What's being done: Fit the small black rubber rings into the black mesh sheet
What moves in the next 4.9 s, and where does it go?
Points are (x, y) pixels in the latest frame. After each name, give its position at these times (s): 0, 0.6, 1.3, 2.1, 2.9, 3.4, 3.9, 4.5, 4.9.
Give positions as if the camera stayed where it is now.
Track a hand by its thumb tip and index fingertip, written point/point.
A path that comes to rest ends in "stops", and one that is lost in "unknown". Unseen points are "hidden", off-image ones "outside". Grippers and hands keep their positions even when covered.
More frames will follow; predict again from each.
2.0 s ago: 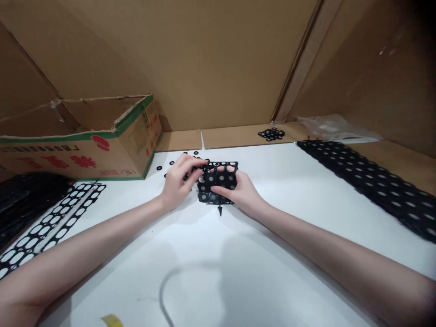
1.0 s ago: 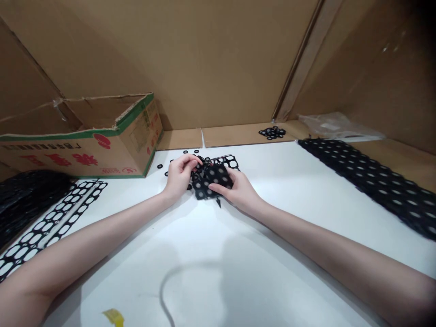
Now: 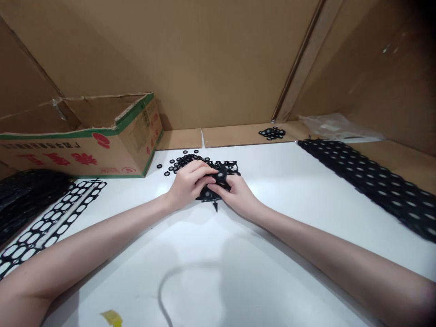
black rubber mesh sheet: (219, 179) (214, 179) (220, 177) (214, 179) (221, 174) stops
left hand: (213, 178)/(218, 176) (199, 160)/(203, 167) (217, 176)/(219, 181) (187, 144)/(190, 150) (206, 175)/(212, 169) (209, 175)/(217, 170) (210, 176)/(216, 174) (209, 173)/(213, 173) (213, 178)/(215, 179)
right hand: (209, 184)/(213, 191) (208, 184)/(218, 192) (206, 184)/(225, 199) (208, 186)/(211, 196) (216, 177)/(216, 175) (208, 186)/(214, 185) (207, 188)/(214, 189) (206, 191)/(213, 188) (205, 191)/(214, 189)

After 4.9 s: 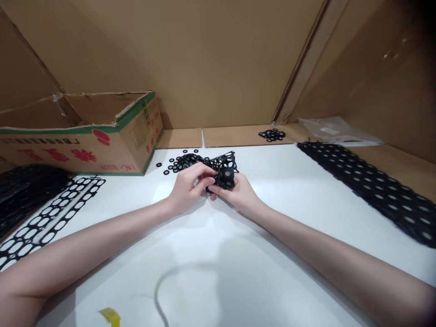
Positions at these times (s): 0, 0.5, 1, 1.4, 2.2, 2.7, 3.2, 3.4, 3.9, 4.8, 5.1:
left hand: (212, 177)/(214, 178) (206, 171)/(209, 179) (208, 171)/(208, 178) (203, 164)/(204, 169) (185, 151)/(186, 158) (193, 157)/(195, 159) (191, 155)/(194, 157) (190, 155)/(193, 155) (208, 173)/(212, 161) (205, 171)/(207, 165) (219, 187)/(218, 177)
right hand: (204, 190)/(213, 188) (201, 191)/(211, 190) (202, 191)/(211, 191) (204, 188)/(214, 188) (209, 185)/(217, 188) (211, 182)/(213, 181) (211, 181)/(213, 180) (211, 182)/(213, 181) (208, 188)/(209, 181) (211, 182)/(214, 177) (211, 187)/(217, 192)

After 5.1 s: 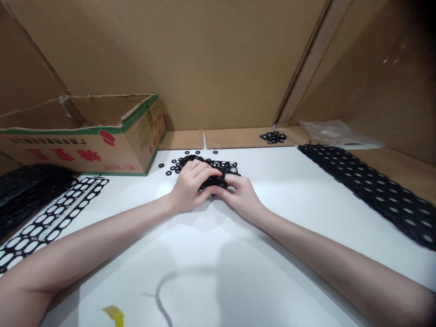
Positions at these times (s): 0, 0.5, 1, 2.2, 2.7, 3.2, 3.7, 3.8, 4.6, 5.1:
left hand: (221, 188)/(220, 178) (218, 181)/(219, 178) (218, 178)/(214, 184) (216, 174)/(220, 176) (214, 173)/(213, 177) (206, 165)/(205, 166) (203, 163)/(201, 165) (193, 158)/(193, 161) (210, 173)/(215, 166) (215, 178)/(214, 172)
right hand: (213, 187)/(219, 193) (215, 188)/(220, 196) (213, 190)/(225, 198) (215, 188)/(218, 191) (213, 190)/(216, 195) (212, 189)/(220, 194) (212, 191)/(219, 194) (213, 194)/(217, 195) (219, 175)/(225, 170) (215, 180)/(214, 185)

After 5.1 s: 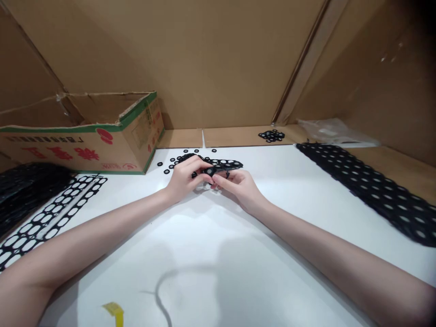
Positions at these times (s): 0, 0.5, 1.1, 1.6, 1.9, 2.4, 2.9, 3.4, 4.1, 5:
left hand: (213, 176)/(212, 170) (215, 179)/(214, 172) (214, 173)/(211, 182) (210, 166)/(207, 175) (186, 149)/(189, 158) (213, 178)/(220, 173) (210, 174)/(214, 169) (213, 177)/(213, 175) (213, 175)/(212, 177) (201, 163)/(202, 170)

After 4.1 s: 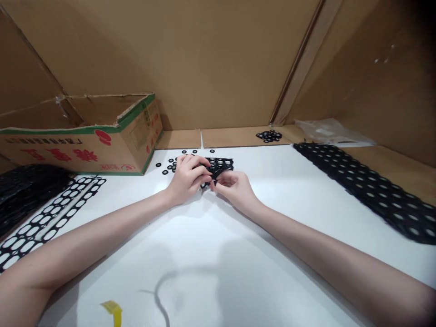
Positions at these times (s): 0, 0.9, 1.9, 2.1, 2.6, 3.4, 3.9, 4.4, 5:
left hand: (211, 175)/(209, 178) (199, 163)/(200, 171) (208, 176)/(217, 173) (206, 175)/(215, 171) (213, 180)/(215, 171) (210, 175)/(208, 182) (196, 160)/(195, 168) (194, 158)/(197, 155) (209, 175)/(214, 171)
right hand: (213, 186)/(215, 188) (211, 186)/(213, 187) (209, 184)/(208, 185) (208, 181)/(210, 183) (213, 178)/(212, 179) (212, 182)/(222, 187) (213, 183)/(221, 187) (211, 183)/(215, 186) (213, 179)/(215, 182)

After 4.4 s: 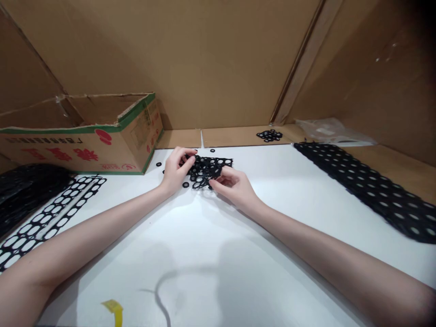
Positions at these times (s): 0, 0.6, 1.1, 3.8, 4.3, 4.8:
black rubber mesh sheet: (211, 172) (213, 171) (214, 171) (30, 150) (36, 242) (41, 239)
left hand: (195, 158)/(198, 155) (210, 174)/(214, 171) (212, 176)/(211, 180) outside/(9, 100) outside unknown
right hand: (211, 182)/(216, 185) (213, 178)/(216, 182) (214, 182)/(217, 188) (197, 201)/(190, 191) stops

